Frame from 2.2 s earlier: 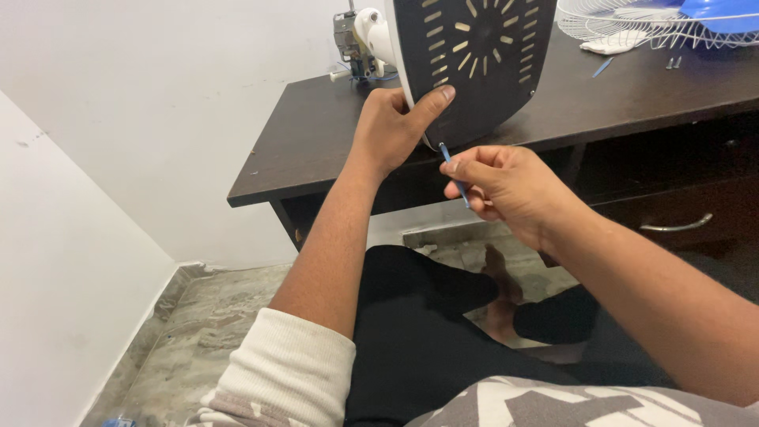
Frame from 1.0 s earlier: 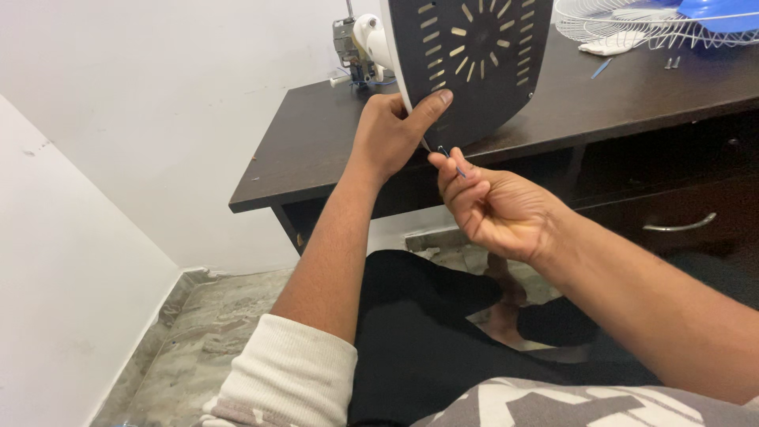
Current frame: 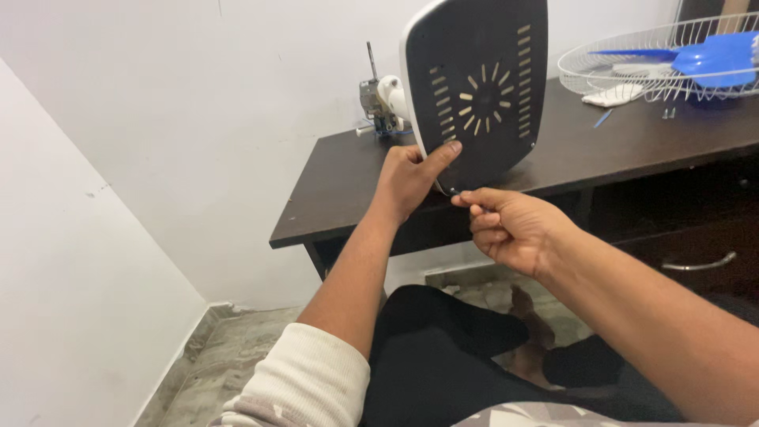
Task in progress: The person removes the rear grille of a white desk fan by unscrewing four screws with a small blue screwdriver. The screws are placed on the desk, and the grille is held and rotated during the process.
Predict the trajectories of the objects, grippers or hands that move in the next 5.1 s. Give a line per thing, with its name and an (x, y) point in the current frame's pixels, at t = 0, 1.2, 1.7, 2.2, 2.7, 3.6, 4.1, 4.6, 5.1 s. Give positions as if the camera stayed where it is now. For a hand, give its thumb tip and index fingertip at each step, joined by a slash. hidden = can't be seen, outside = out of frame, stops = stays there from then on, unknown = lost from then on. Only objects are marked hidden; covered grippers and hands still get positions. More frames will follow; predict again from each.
small blue screwdriver: (472, 204) (459, 199) (471, 186) (464, 186) (471, 189) (469, 195) (467, 193) (475, 190) (471, 188)
left hand: (454, 147)/(452, 168) (460, 158)/(456, 168) (453, 178)/(449, 168) (450, 184)/(450, 170) (452, 186)/(452, 171) stops
right hand: (468, 191)/(461, 202) (465, 206)/(466, 210) (476, 195)/(475, 186) (471, 193)/(468, 185) (481, 198)/(484, 195) (485, 195)/(484, 197) (473, 199)/(475, 191) (478, 194)/(487, 195) (476, 190)/(479, 188)

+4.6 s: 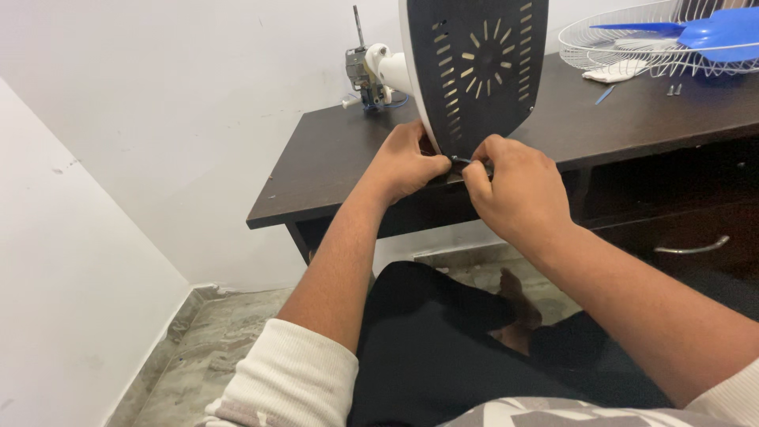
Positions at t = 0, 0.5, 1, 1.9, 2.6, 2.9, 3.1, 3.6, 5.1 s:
small blue screwdriver: (472, 163) (468, 160) (470, 162) (464, 160) (476, 166) (468, 155) (487, 153) (496, 154) (541, 141)
right hand: (475, 167)/(485, 168) (474, 162)/(476, 160) (476, 163)/(483, 163) (479, 153)/(478, 161) (468, 172)/(466, 159) (479, 162)/(476, 155) (509, 150)/(498, 148) (506, 145)/(507, 136) (453, 162)/(466, 160)

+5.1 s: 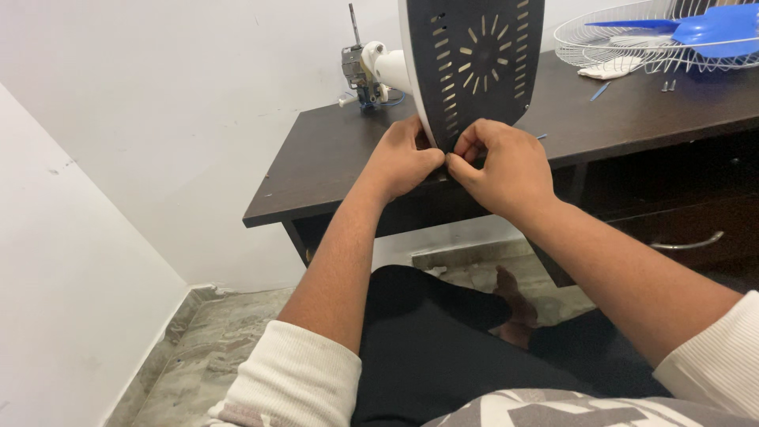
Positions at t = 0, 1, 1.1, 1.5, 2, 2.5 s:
left hand: (439, 154)/(445, 133) (454, 117)/(450, 138) (455, 122)/(450, 137) (451, 139)/(445, 139) stops

